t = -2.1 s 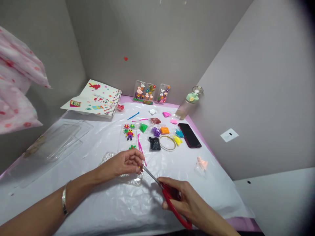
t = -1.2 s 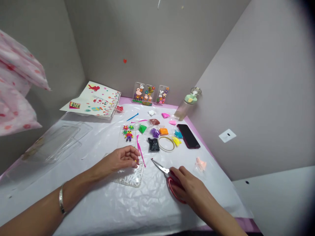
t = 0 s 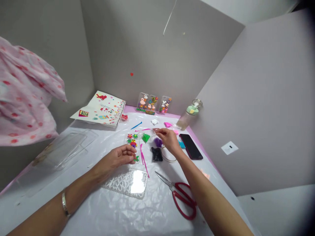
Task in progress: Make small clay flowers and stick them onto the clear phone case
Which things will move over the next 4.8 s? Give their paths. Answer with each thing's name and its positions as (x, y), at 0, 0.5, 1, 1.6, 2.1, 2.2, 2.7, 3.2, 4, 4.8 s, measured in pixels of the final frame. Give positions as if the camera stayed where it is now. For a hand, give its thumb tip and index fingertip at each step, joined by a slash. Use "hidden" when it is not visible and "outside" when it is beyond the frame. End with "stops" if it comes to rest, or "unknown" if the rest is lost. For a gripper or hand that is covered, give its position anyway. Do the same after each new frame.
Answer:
left hand: (136, 157)/(136, 153) (136, 157)/(136, 153) (134, 151)/(133, 151) (136, 155)/(137, 152) (136, 155)/(137, 150) (136, 155)/(136, 150) (135, 153)/(136, 149) (135, 154)/(135, 150) (134, 152)/(135, 150) (132, 148)/(133, 151)
right hand: (158, 134)/(156, 134) (153, 128)/(150, 128) (154, 129)/(152, 130) (155, 144)/(152, 143) (136, 155)/(134, 154) (135, 156)/(133, 155) (136, 155)/(135, 154) (136, 155)/(135, 155) (137, 150)/(136, 153) (137, 151)/(136, 151)

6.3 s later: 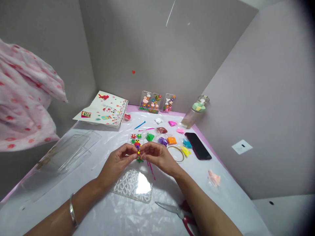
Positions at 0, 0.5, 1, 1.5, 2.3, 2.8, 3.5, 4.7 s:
brown clay flower with yellow center: (139, 153) (140, 154) (140, 153) (139, 152) (139, 152) (140, 154) (139, 154) (132, 148)
left hand: (139, 154)/(138, 154) (140, 156)/(140, 155) (140, 154)/(138, 154) (139, 153)/(138, 153) (138, 153)/(137, 154) (139, 154)/(138, 154) (137, 149)/(137, 147) (132, 147)/(131, 147)
right hand: (141, 157)/(140, 152) (141, 153)/(141, 153) (142, 150)/(141, 153) (142, 151)/(141, 149) (142, 152)/(142, 147) (143, 150)/(142, 151) (140, 157)/(139, 149) (151, 145)/(148, 143)

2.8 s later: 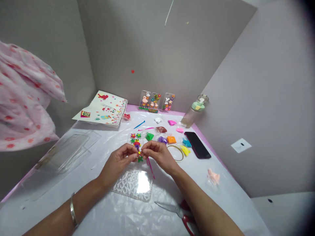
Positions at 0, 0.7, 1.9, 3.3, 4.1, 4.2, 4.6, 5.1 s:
brown clay flower with yellow center: (139, 153) (138, 153) (131, 148) (131, 149) hidden hidden hidden hidden
left hand: (139, 154)/(137, 154) (136, 148)/(137, 147) (131, 146)/(131, 146) (124, 139)/(117, 150) (139, 157)/(141, 153) (138, 156)/(139, 152) (130, 149)/(135, 147) (130, 146)/(130, 144)
right hand: (142, 150)/(142, 151) (140, 156)/(139, 148) (151, 144)/(147, 142) (157, 141)/(156, 143) (139, 153)/(139, 156) (138, 153)/(138, 155) (134, 146)/(129, 148) (161, 129)/(157, 128)

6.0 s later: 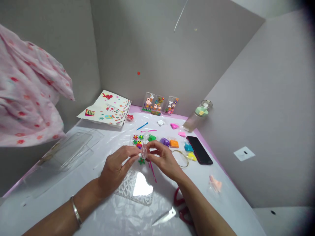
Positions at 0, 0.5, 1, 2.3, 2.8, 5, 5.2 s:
bag of brown clay: (144, 151) (143, 155) (141, 154) (141, 155) (142, 151) (172, 127) (172, 127)
left hand: (137, 156)/(141, 154) (140, 159)/(145, 157) (137, 153)/(139, 152) (139, 157)/(142, 157) (139, 157)/(141, 159) (135, 160)/(126, 167) (134, 162)/(129, 168)

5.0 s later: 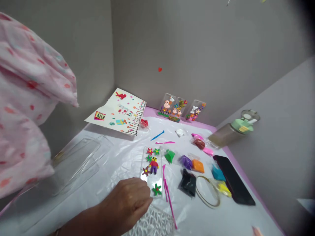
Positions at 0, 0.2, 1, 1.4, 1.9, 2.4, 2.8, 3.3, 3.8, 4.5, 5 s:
pink sculpting tool: (165, 182) (165, 182) (171, 166) (178, 169) (164, 168) (162, 168) (161, 169) (161, 170) (161, 169) (162, 169) (164, 172)
left hand: (149, 196)/(138, 210) (147, 194)/(141, 208) (147, 191)/(142, 203) (147, 192)/(143, 204) (147, 191)/(142, 204) (146, 191)/(141, 203) (147, 191)/(141, 204) (146, 192)/(142, 204) (146, 188)/(141, 200) (141, 175)/(149, 175) (142, 174)/(148, 176)

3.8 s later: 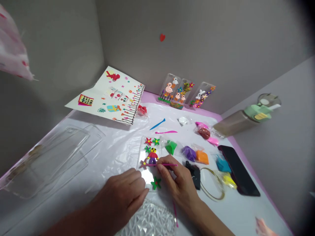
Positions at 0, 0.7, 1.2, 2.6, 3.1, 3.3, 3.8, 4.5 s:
pink sculpting tool: (161, 165) (163, 165) (165, 169) (159, 178) (157, 178) (156, 178) (156, 178) (158, 176)
left hand: (143, 185)/(137, 201) (138, 170)/(147, 171) (139, 170)/(146, 172) (137, 169)/(140, 177) (137, 170)/(140, 177) (136, 167)/(142, 170) (137, 165)/(144, 160) (138, 163)/(144, 161)
right hand: (161, 166)/(156, 168) (160, 164)/(157, 167) (160, 168)/(158, 172) (159, 181)/(153, 184) (157, 179)/(152, 183) (157, 180)/(152, 184) (156, 180)/(151, 185) (158, 179)/(153, 182)

